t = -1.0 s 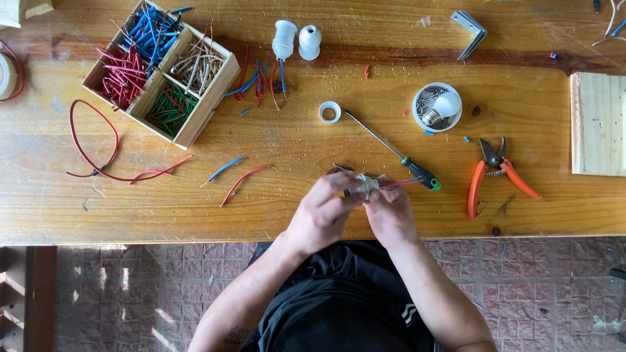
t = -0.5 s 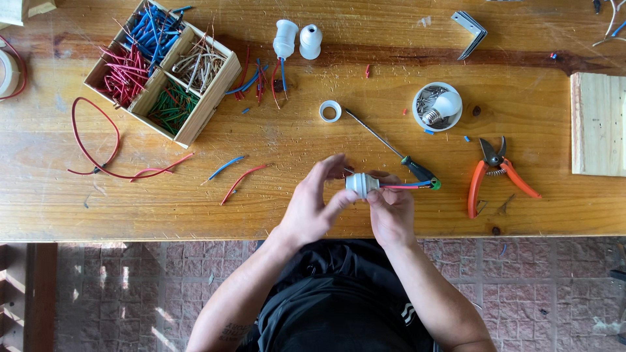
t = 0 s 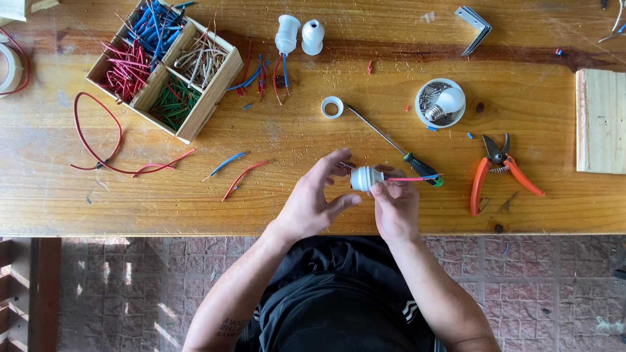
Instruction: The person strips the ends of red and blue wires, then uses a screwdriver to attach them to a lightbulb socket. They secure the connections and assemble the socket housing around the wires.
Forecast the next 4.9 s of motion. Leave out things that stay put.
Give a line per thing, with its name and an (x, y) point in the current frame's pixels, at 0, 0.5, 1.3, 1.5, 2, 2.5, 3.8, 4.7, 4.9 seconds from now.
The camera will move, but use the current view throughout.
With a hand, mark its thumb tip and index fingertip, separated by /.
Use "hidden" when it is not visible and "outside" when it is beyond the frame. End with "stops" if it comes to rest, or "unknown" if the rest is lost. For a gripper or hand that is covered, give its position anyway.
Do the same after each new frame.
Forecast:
white lightbulb socket with red and blue wires: (366, 179) (363, 178) (363, 177) (362, 177) (362, 177) (359, 177) (357, 177) (364, 177) (376, 168)
left hand: (362, 200)/(346, 150) (357, 192)/(345, 148) (358, 194)/(345, 149) (359, 190)/(346, 154) (359, 189)/(352, 165) (362, 192)/(352, 161) (359, 189)/(354, 171) (363, 186)/(352, 170) (360, 184)/(356, 154)
right hand: (373, 185)/(380, 176) (371, 182)/(376, 174) (371, 182)/(375, 175) (370, 183)/(372, 177) (370, 183)/(373, 177) (366, 181)/(370, 174) (368, 181)/(363, 164) (370, 176)/(365, 166) (387, 163)/(375, 155)

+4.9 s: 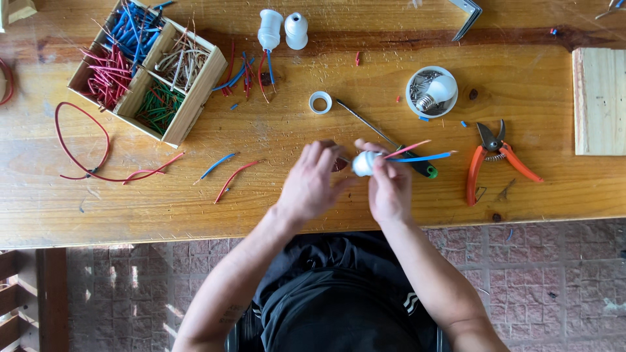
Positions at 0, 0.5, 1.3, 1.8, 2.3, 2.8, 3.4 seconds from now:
white lightbulb socket with red and blue wires: (366, 163) (383, 158) (364, 164) (360, 165) stops
white plastic socket ring: (320, 103) (342, 135) (345, 167) (340, 170) (342, 169) stops
left hand: (352, 180)/(345, 150) (348, 154)/(341, 124) (353, 186)/(345, 151) (348, 186)/(339, 152) (347, 181)/(342, 159) (340, 177)/(334, 139) (355, 196)/(333, 133)
right hand: (377, 158)/(365, 150) (396, 163)/(389, 139) (382, 162)/(370, 143) (374, 162)/(362, 146) stops

